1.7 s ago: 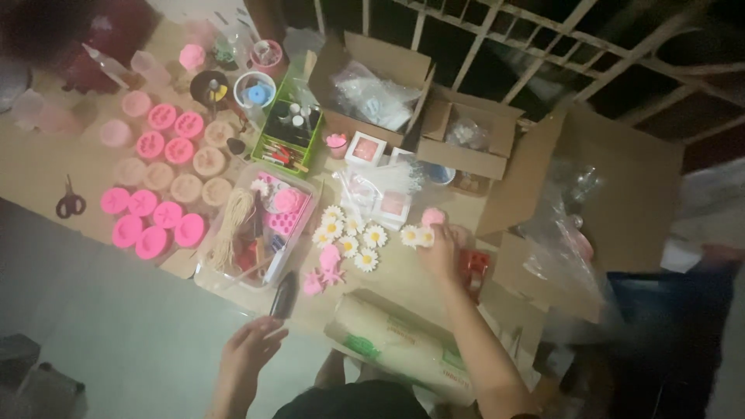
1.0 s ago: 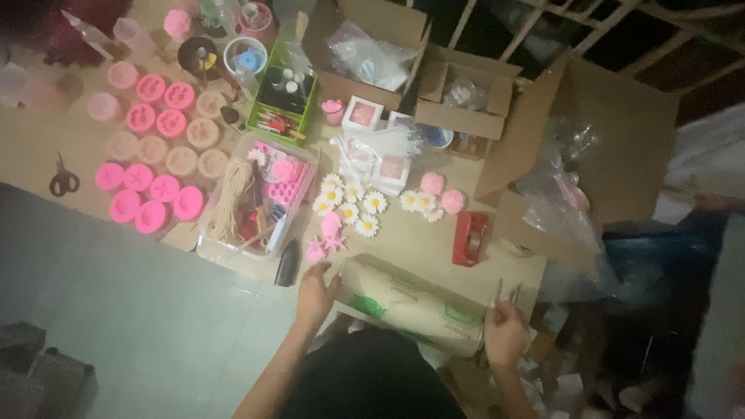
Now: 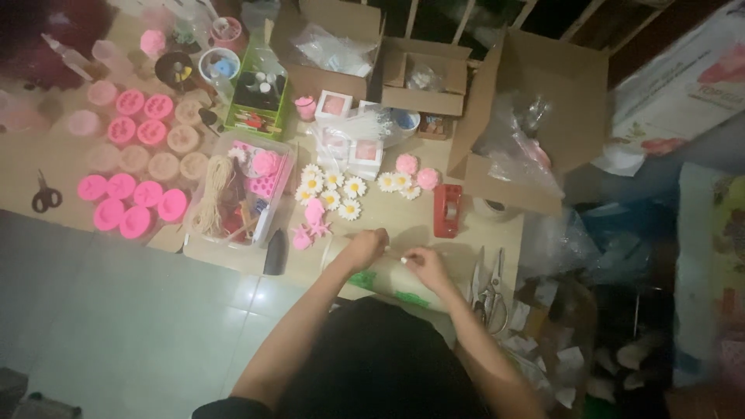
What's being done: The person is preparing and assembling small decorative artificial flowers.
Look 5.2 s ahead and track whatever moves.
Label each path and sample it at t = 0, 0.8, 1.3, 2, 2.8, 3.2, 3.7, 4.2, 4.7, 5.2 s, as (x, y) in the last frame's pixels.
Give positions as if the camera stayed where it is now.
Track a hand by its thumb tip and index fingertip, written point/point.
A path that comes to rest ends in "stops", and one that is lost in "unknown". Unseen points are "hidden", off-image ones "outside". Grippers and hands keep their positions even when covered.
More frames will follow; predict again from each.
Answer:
roll of cling film with green print: (398, 277) (390, 264) (391, 268) (393, 262) (380, 243) (380, 243) (401, 250) (407, 261) (403, 261) (402, 265)
white artificial daisy: (349, 209) (349, 209) (349, 209) (349, 209) (346, 206) (352, 211) (404, 222) (405, 233) (401, 239) (401, 241)
left hand: (382, 246)/(383, 241) (383, 251)/(385, 253) (365, 270)/(360, 248) (380, 253)/(380, 248) (387, 259)/(385, 258) (387, 262)/(387, 259) (398, 228)/(396, 224) (399, 221)/(401, 218) (397, 212)/(398, 208) (394, 231)/(393, 232)
right hand: (402, 264)/(401, 257) (412, 260)/(407, 260) (417, 259)/(415, 262) (418, 250)/(415, 251) (342, 209)/(360, 202) (349, 211)/(361, 202) (408, 230)/(401, 218) (409, 228)/(402, 225) (411, 228)/(398, 228) (403, 253)/(398, 230)

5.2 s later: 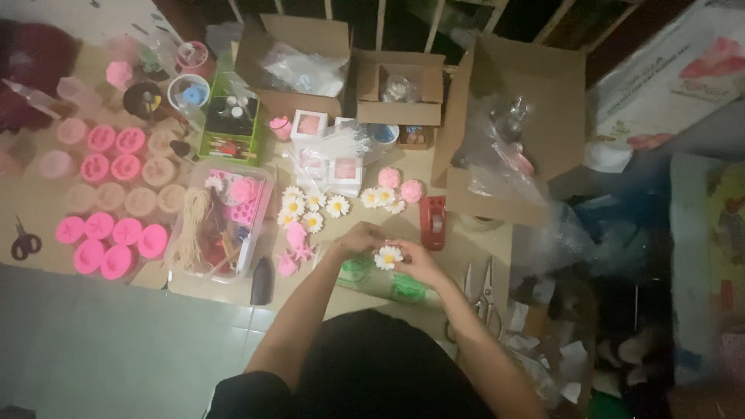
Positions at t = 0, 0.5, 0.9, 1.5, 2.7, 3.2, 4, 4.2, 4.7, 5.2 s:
white artificial daisy: (389, 257) (392, 259) (391, 266) (394, 266) (387, 258) (388, 256) (395, 254) (412, 236) (469, 221) (457, 188)
large black-handled scissors: (463, 297) (463, 297) (463, 297) (471, 365) (439, 335) (437, 331) (388, 310) (428, 330) (461, 316) (448, 337)
left hand: (382, 244)/(381, 244) (389, 264)/(391, 253) (384, 260)/(383, 255) (390, 256)/(392, 256) (387, 250)/(391, 246) (387, 247)/(391, 243) (396, 248)/(400, 245) (410, 229)/(415, 226) (455, 201)/(460, 205) (445, 170)/(451, 173)
right hand: (392, 268)/(385, 244) (396, 272)/(389, 264) (466, 300)/(473, 303) (475, 361)/(460, 351) (435, 345)/(458, 332) (431, 345)/(447, 328) (388, 327)/(402, 325) (421, 333)/(434, 330) (452, 326)/(469, 335) (463, 224)/(469, 202)

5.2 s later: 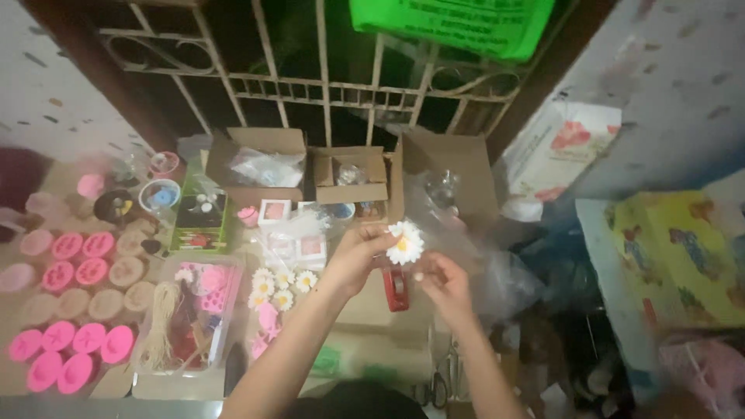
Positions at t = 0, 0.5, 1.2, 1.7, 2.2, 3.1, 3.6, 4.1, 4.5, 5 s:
white artificial daisy: (404, 243) (402, 244) (405, 308) (391, 297) (380, 245) (364, 253) (378, 264) (379, 272) (384, 261) (378, 263)
left hand: (395, 234)/(400, 236) (390, 234)/(398, 235) (402, 293)/(419, 284) (382, 269)/(415, 296) (373, 251)/(375, 240) (364, 261)/(367, 241) (372, 274)/(374, 251) (375, 281)/(380, 255) (376, 278)/(370, 227) (373, 273)/(362, 225)
right hand: (419, 277)/(420, 259) (416, 262)/(416, 247) (414, 292)/(413, 265) (410, 289)/(405, 274) (434, 242)/(430, 234) (409, 251)/(417, 252) (389, 267)/(388, 251) (383, 272)/(377, 267) (395, 273)/(398, 259) (397, 257)/(397, 251)

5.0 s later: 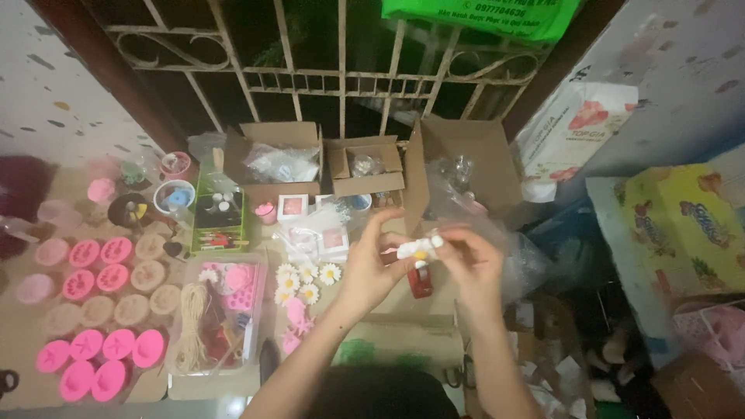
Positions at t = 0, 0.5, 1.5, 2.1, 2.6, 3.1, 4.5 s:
white artificial daisy: (419, 250) (417, 257) (410, 269) (395, 263) (397, 269) (405, 272) (378, 230)
left hand: (416, 260)/(401, 212) (414, 269)/(409, 227) (403, 274)/(414, 251) (386, 267)/(411, 251) (390, 270)/(412, 255) (393, 272)/(415, 259) (354, 249)/(358, 244)
right hand: (437, 243)/(436, 237) (449, 229)/(443, 233) (413, 256)/(395, 260) (426, 288)/(426, 269) (421, 283)/(423, 266) (417, 287)/(425, 287) (375, 250)/(378, 216)

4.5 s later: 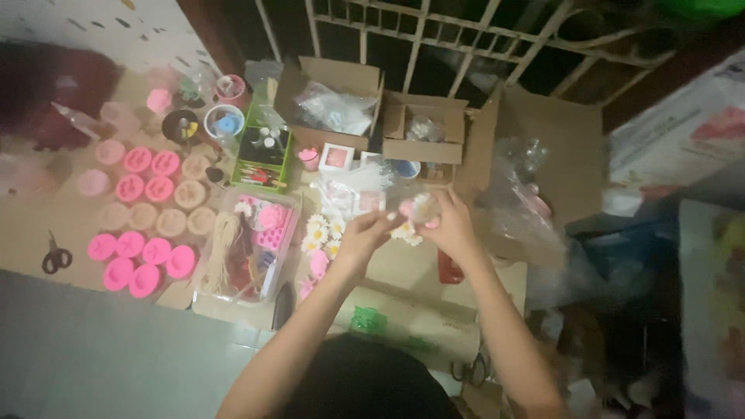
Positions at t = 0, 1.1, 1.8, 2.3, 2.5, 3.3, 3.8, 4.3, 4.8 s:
roll of cling film with green print: (405, 327) (405, 327) (395, 330) (389, 329) stops
white artificial daisy: (424, 208) (429, 238) stops
red tape dispenser: (449, 267) (456, 234) (454, 251) stops
left hand: (392, 222)/(398, 216) (310, 315)/(313, 312) (327, 311)/(324, 323) (319, 321)/(315, 326) (324, 323)/(313, 315) (416, 306)/(415, 301) (417, 293)/(418, 292) (412, 285)/(412, 285) (407, 292)/(405, 285)
right hand: (414, 227)/(427, 190) (429, 248)/(438, 229) (471, 314)/(463, 311) (452, 307)/(450, 298) (449, 299)/(448, 296) (447, 298)/(445, 288) (440, 296)/(440, 291) (452, 300)/(447, 296) (482, 270)/(473, 262)

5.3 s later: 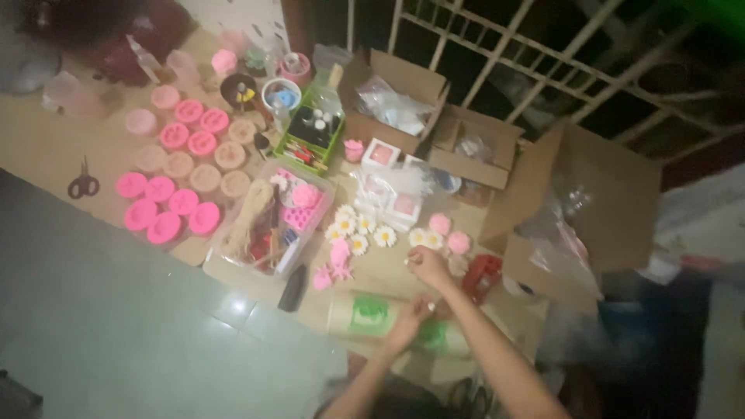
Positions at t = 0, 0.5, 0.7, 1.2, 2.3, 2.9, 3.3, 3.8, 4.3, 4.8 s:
roll of cling film with green print: (398, 324) (394, 323) (398, 328) (412, 320) (414, 326) (413, 324) (409, 319) (400, 320) (407, 321) (404, 325)
white artificial daisy: (384, 236) (383, 237) (394, 246) (467, 287) (459, 305) (449, 316) (453, 324) (455, 329) stops
left hand: (432, 307)/(432, 307) (435, 322)/(434, 304) (441, 322)/(443, 317) (453, 309)/(452, 314) (454, 302)/(454, 304) (455, 297)/(455, 298) (448, 290)/(451, 287) (448, 301)/(448, 303) (451, 329)/(452, 318) (449, 325)/(449, 321)
right hand: (410, 261)/(409, 255) (377, 238)/(391, 239) (394, 242)/(397, 243) (468, 289)/(461, 277) (456, 303)/(451, 292) (465, 302)/(450, 306) (450, 335)/(447, 315) (448, 336)/(450, 312) (452, 335)/(457, 327) (497, 379)/(498, 377)

